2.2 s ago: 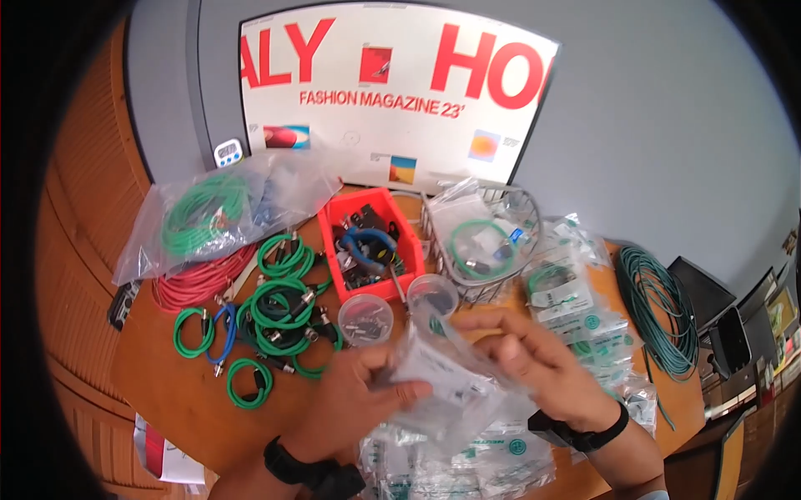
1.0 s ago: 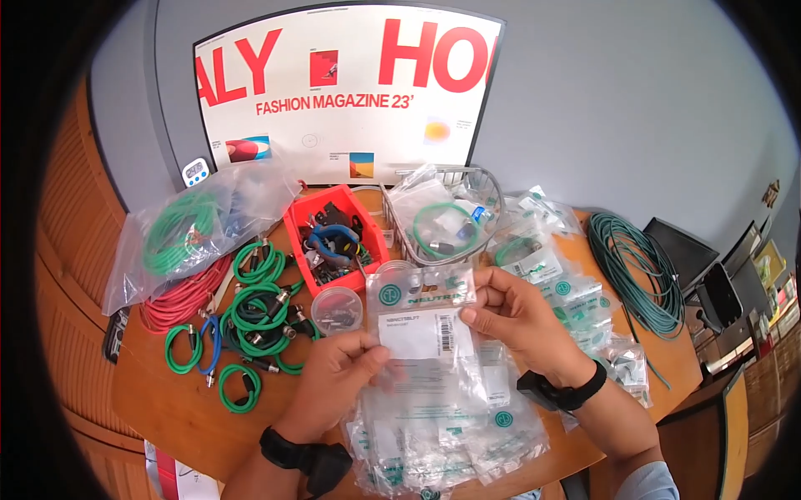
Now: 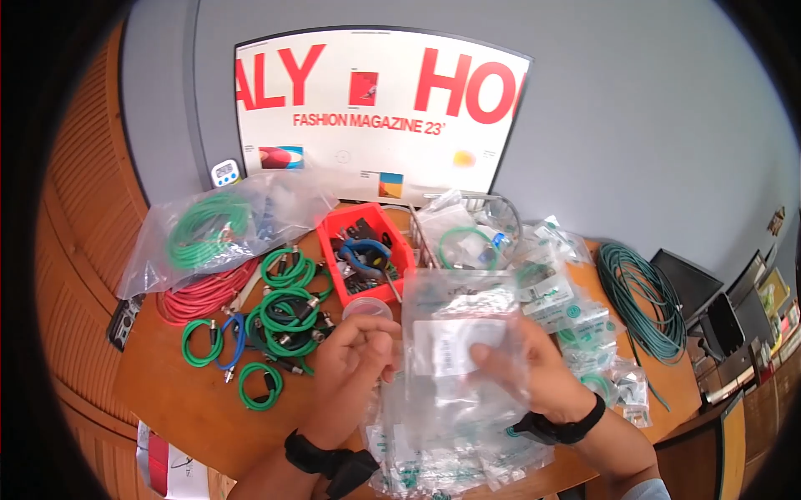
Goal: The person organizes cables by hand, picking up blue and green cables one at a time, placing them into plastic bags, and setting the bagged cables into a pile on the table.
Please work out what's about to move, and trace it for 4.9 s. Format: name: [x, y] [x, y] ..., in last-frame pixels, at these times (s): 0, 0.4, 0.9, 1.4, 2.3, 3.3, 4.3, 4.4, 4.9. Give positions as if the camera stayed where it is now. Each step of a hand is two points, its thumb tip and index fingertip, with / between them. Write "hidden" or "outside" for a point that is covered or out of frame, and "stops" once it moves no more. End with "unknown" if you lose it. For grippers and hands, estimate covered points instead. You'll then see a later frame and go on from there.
clear plastic bag with white label: [461, 347] [452, 339] [444, 340] [467, 361] [454, 384] [461, 395] [468, 404] [469, 414] [486, 377]
small coiled green cable: [259, 386] [259, 386] [259, 386] [259, 386] [560, 386] [539, 424] [480, 409] [478, 418] [481, 391]
left hand: [390, 341]/[390, 313] [431, 369]/[433, 345] [415, 350]/[424, 338] [434, 374]/[440, 368] [424, 371]/[429, 358] [457, 410]/[451, 379] [465, 419]/[465, 369] [471, 429]/[469, 378] [431, 371]/[459, 357]
right hand: [474, 349]/[464, 317] [461, 340]/[464, 315] [457, 351]/[453, 321] [279, 422]/[266, 408] [580, 358]/[552, 367] [535, 415]/[517, 412] [496, 421]/[485, 395] [495, 416]/[484, 400] [505, 384]/[497, 375]

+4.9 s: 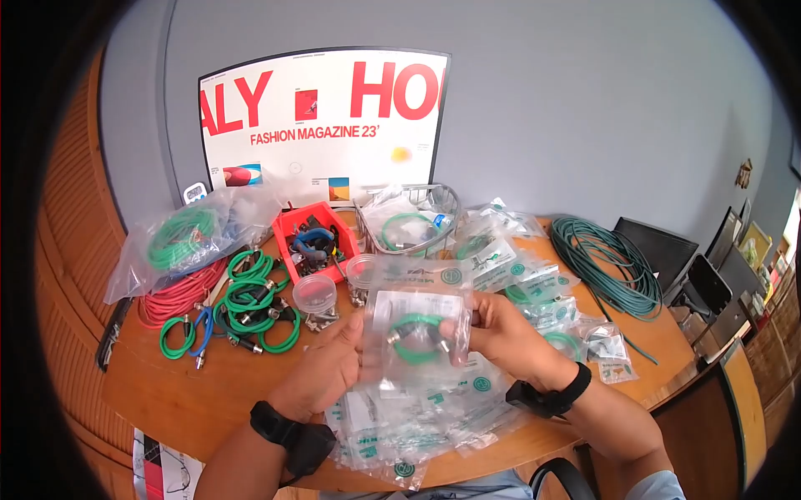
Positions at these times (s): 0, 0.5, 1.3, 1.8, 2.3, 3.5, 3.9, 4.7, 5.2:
clear plastic bag with white label: [419, 322] [416, 333] [415, 325] [429, 337] [421, 341] [555, 347] [561, 318] stops
small coiled green cable: [418, 339] [413, 348] [397, 338] [405, 348] [414, 348] [562, 353] [575, 348] hidden hidden
clear plastic bag with white label: [466, 377] [466, 377] [466, 377] [466, 377] [466, 377] [466, 377] [466, 377] [423, 343] [411, 343]
left hand: [362, 316]/[396, 312] [377, 329]/[400, 320] [387, 343]/[400, 323] [383, 338]/[392, 331] [382, 340]/[383, 337] [403, 355]/[414, 352] [394, 347]/[402, 346] [393, 364]/[392, 350] [389, 356]/[377, 356]
right hand: [440, 328]/[435, 325] [431, 324]/[439, 328] [450, 299]/[436, 305] [445, 322]/[441, 305] [431, 351]/[427, 322] [582, 347]/[587, 303] [504, 365]/[504, 335] [454, 343]/[450, 321] [457, 317]/[454, 300]

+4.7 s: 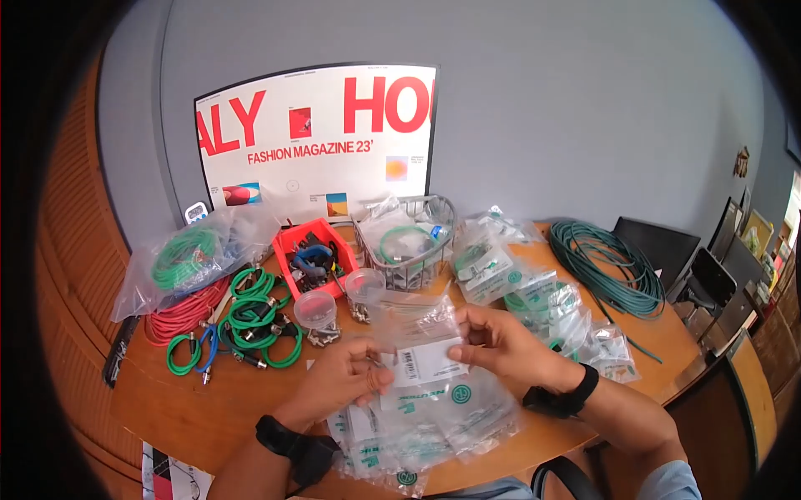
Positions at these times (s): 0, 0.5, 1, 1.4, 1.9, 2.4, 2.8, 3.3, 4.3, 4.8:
clear plastic bag with white label: [423, 354] [405, 355] [403, 350] [384, 380] [379, 402] [376, 392] [364, 369] [372, 370] [377, 383] [379, 357]
small coiled green cable: [250, 312] [250, 312] [250, 312] [250, 312] [249, 313] [270, 271] [437, 309] [431, 326] [433, 367] [431, 347]
left hand: [392, 376]/[392, 362] [387, 368]/[377, 368] [378, 348]/[376, 321] [350, 326]/[370, 325] [374, 349]/[385, 343] [362, 341]/[374, 331] [329, 313]/[343, 311] [331, 320]/[343, 316] [336, 323]/[355, 318] [331, 318]/[370, 309]
right hand: [451, 353]/[447, 331] [452, 328]/[450, 311] [429, 354]/[413, 303] [411, 357]/[407, 356] [282, 325]/[272, 308] [269, 258]/[273, 259] [464, 269]/[442, 283] [451, 304]/[434, 304] [423, 339]/[422, 337] [426, 325]/[419, 316]

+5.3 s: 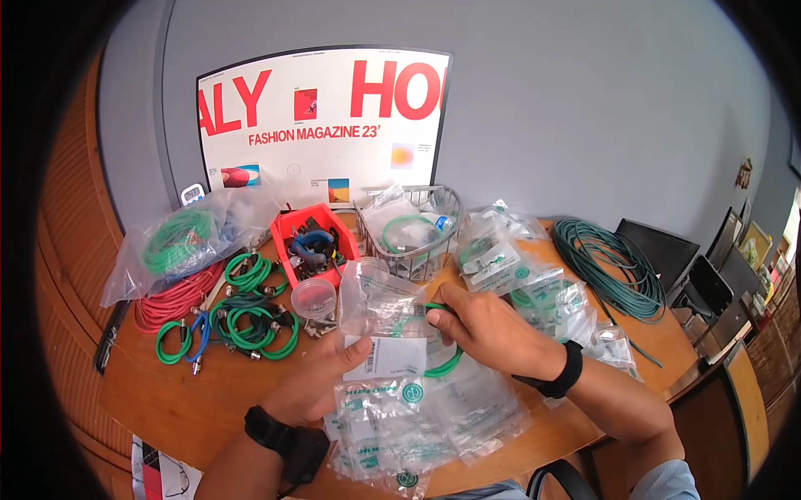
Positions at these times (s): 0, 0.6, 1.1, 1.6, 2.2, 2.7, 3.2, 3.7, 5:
clear plastic bag with white label: [382, 350] [384, 357] [398, 351] [392, 350] [402, 339] [412, 336] [407, 340] [409, 338] [408, 347]
small coiled green cable: [429, 340] [428, 352] [437, 347] [411, 341] [413, 326] [415, 319] [410, 329] [413, 328] [410, 340]
left hand: [372, 340]/[391, 322] [338, 327]/[395, 325] [386, 353]/[386, 313] [394, 363]/[394, 321] [385, 349]/[386, 327] [358, 320]/[382, 317] [360, 328]/[364, 329] [361, 330]/[353, 335] [359, 321]/[365, 326]
right hand: [436, 313]/[448, 308] [430, 335]/[426, 326] [436, 335]/[439, 325] [426, 342]/[412, 322] [438, 349]/[421, 328] [445, 338]/[434, 329] [440, 345]/[422, 328] [443, 338]/[429, 331] [440, 347]/[425, 337]

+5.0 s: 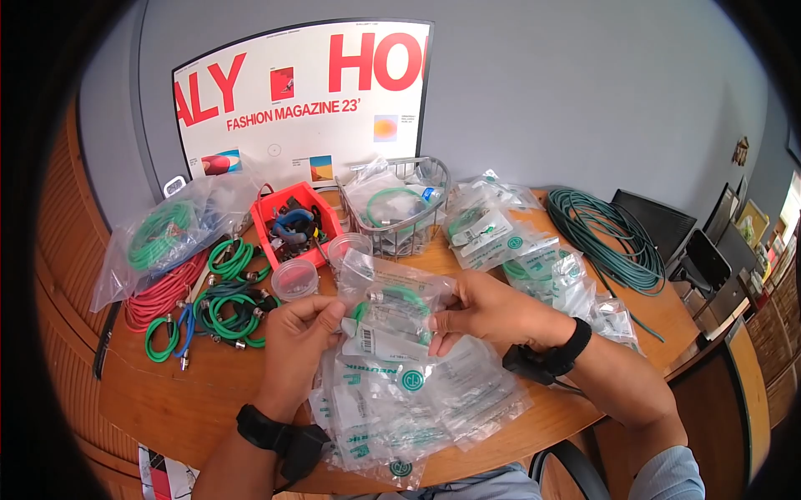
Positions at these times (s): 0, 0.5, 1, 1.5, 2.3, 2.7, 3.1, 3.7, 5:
clear plastic bag with white label: [390, 327] [403, 317] [543, 266] [585, 312] [591, 321] stops
small coiled green cable: [393, 319] [396, 306] [537, 250] [577, 304] [581, 309] stops
clear plastic bag with white label: [468, 387] [468, 387] [468, 387] [468, 387] [443, 362] [401, 316] [373, 335] [379, 347] [352, 321]
small coiled green cable: [233, 315] [233, 315] [233, 315] [233, 315] [233, 315] [233, 315] [233, 315] [233, 315] [426, 207]
left hand: [339, 301]/[347, 306] [355, 315]/[366, 287] [378, 331]/[386, 307] [380, 338]/[389, 325] [375, 350]/[386, 343] [367, 327]/[373, 328] [371, 335]/[373, 308] [385, 359]/[381, 351] [356, 323]/[357, 318]
right hand: [428, 325]/[412, 315] [431, 309]/[417, 297] [571, 264]/[555, 236] [601, 307]/[599, 300] [476, 359]/[465, 321] [462, 320]/[450, 284] [428, 346]/[409, 313] [417, 221]/[413, 224] [446, 169]/[423, 174]

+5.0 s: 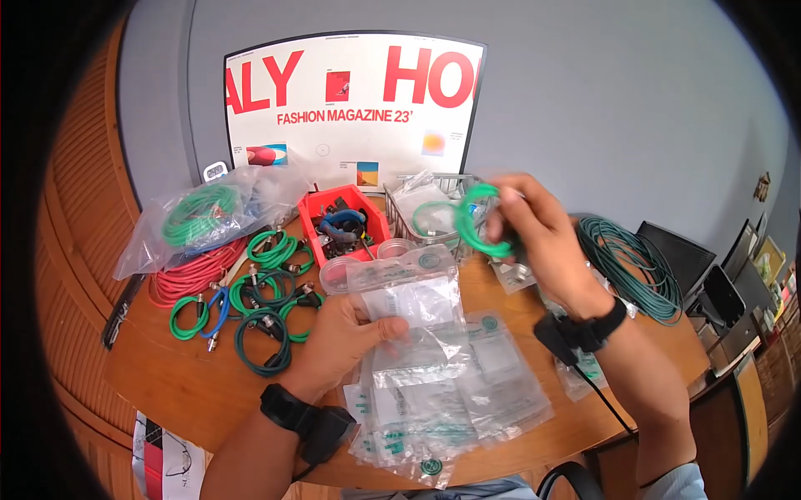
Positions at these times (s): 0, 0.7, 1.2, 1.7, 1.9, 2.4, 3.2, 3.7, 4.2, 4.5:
clear plastic bag with white label: [407, 319] [418, 325] [422, 331] [417, 326] [409, 322] [399, 331] [392, 324] [398, 320] [400, 314] [409, 315]
small coiled green cable: [486, 221] [496, 301] [460, 312] [442, 333] [420, 324] [402, 338] [391, 319] [397, 317] [401, 322] [435, 305]
left hand: [408, 322]/[406, 318] [408, 323]/[413, 315] [423, 338]/[424, 303] [407, 314]/[422, 284] [408, 318]/[424, 291] [390, 309]/[414, 289] [378, 292]/[390, 274] [378, 291]/[396, 274] [406, 324]/[407, 286] [412, 323]/[410, 283]
right hand: [508, 189]/[484, 191] [506, 284]/[507, 267] [463, 299]/[473, 282] [462, 319]/[449, 308] [453, 310]/[451, 296] [458, 335]/[443, 294] [451, 357]/[441, 320] [454, 350]/[452, 333] [444, 339]/[448, 336] [473, 288]/[471, 284]

